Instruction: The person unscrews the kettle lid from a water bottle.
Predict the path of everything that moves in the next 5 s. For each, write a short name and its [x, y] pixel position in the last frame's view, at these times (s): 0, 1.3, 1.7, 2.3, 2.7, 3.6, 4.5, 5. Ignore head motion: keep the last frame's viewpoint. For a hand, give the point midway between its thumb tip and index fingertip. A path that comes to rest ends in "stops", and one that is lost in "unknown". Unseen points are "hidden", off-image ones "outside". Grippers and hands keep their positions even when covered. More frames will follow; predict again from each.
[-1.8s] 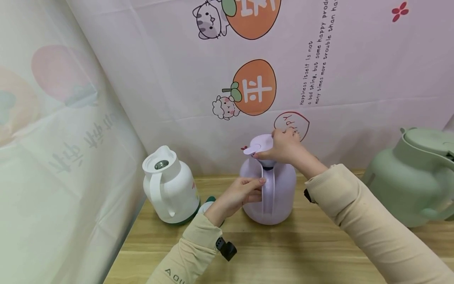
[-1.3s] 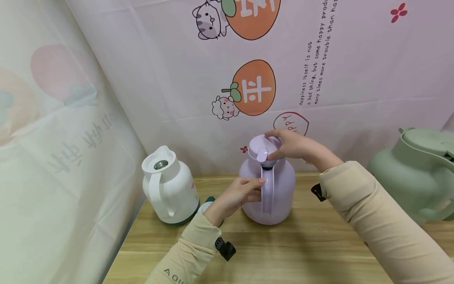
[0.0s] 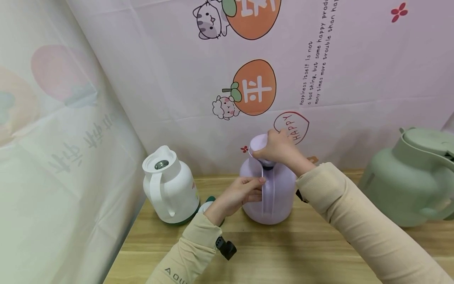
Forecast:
purple kettle lid: [261, 146] [305, 141] [313, 160] [312, 185] [311, 188] [311, 199] [309, 203] [309, 204]
right hand: [266, 146] [315, 134] [323, 152] [319, 180] [318, 183] [321, 197] [320, 200] [318, 203]

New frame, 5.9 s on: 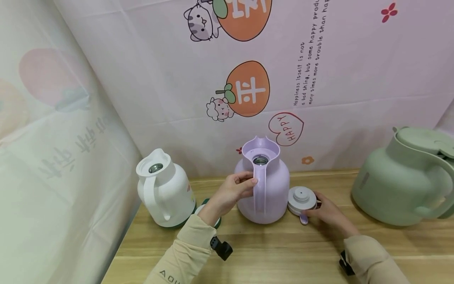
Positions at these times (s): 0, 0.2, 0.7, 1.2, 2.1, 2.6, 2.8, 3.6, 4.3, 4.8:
green kettle: [400, 181] [400, 181] [400, 181] [400, 181] [400, 181] [400, 181] [404, 178] [401, 180] [398, 183] [386, 184]
green kettle lid: [425, 139] [425, 139] [425, 139] [425, 139] [425, 139] [425, 139] [423, 139] [424, 141] [422, 144] [406, 144]
left hand: [263, 178] [263, 178] [260, 178] [268, 184] [395, 216] [429, 200] [436, 196] unknown
right hand: [310, 202] [310, 202] [316, 202] [342, 191] outside outside [452, 136] [443, 140] [438, 139] [419, 141]

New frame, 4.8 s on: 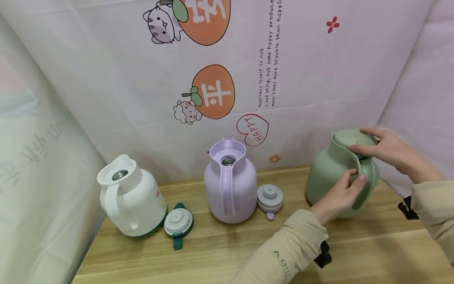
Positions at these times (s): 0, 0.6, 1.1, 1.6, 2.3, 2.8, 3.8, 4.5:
green kettle: [341, 177] [337, 177] [331, 179] [324, 180] [321, 182] [317, 184] stops
green kettle lid: [353, 140] [345, 139] [338, 141] [328, 142] [325, 142] [321, 144] [327, 147] [325, 147]
left hand: [366, 174] [356, 173] [351, 174] [340, 173] [333, 172] [331, 176] [336, 181] [336, 182]
right hand: [362, 136] [355, 136] [348, 138] [339, 139] [334, 139] [333, 142] [338, 147] [329, 143]

